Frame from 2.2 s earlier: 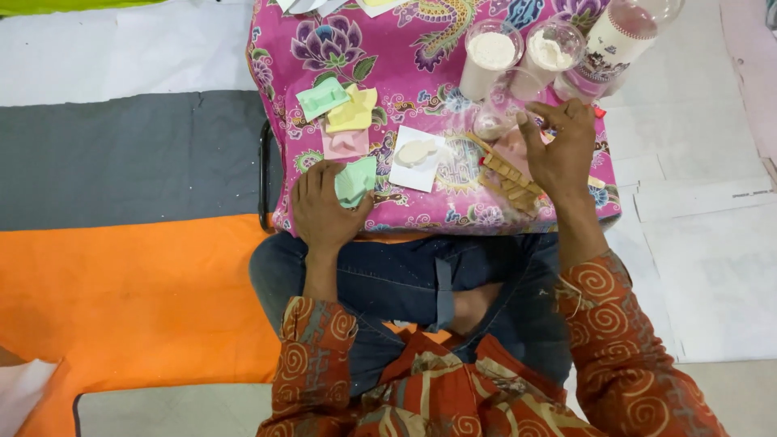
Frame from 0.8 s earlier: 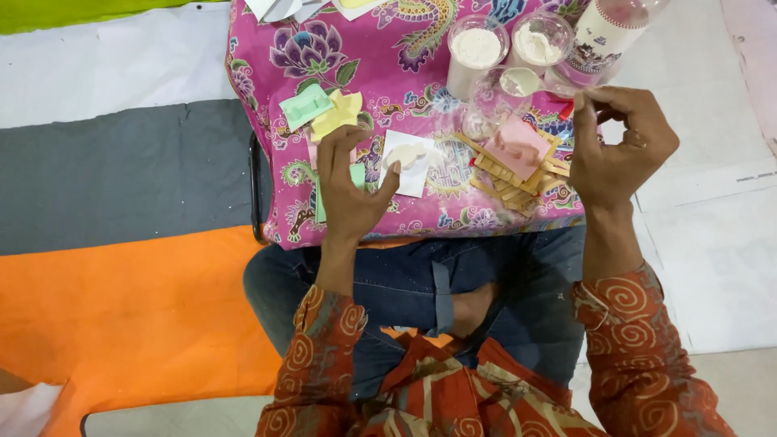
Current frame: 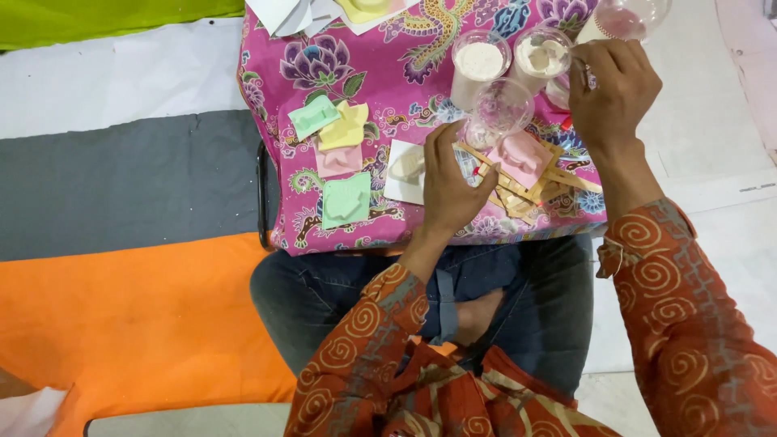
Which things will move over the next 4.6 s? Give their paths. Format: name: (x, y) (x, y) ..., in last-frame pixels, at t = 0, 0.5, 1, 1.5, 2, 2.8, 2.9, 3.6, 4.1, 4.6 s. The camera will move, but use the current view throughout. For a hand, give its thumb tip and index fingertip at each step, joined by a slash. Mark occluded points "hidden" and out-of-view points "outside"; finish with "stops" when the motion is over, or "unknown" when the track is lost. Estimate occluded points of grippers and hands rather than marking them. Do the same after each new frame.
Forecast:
clear plastic spoon: (557, 59) (558, 57) (561, 56) (565, 61) (569, 57) (570, 57) (570, 57) (577, 50) (529, 106) (512, 115)
right hand: (574, 52)/(573, 53) (567, 55)/(569, 41) (571, 50)/(574, 48) (595, 52)/(592, 53) (612, 50)/(604, 53) (611, 54)/(603, 59) (611, 56)/(603, 58) (627, 56)/(617, 57) (562, 103)/(561, 103) (532, 121)/(526, 122)

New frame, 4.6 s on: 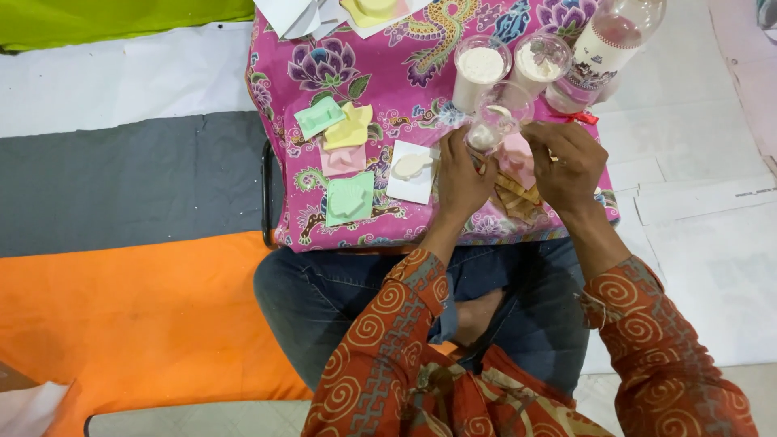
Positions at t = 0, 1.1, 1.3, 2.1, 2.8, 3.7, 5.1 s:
clear plastic spoon: (511, 119) (574, 50) (559, 54) (545, 65) (557, 66) (558, 67) (563, 63)
right hand: (530, 125)/(525, 125) (594, 50)/(600, 41) (583, 56)/(573, 42) (567, 62)/(551, 65) (571, 63)/(572, 66) (586, 56)/(586, 63) (605, 62)/(595, 67)

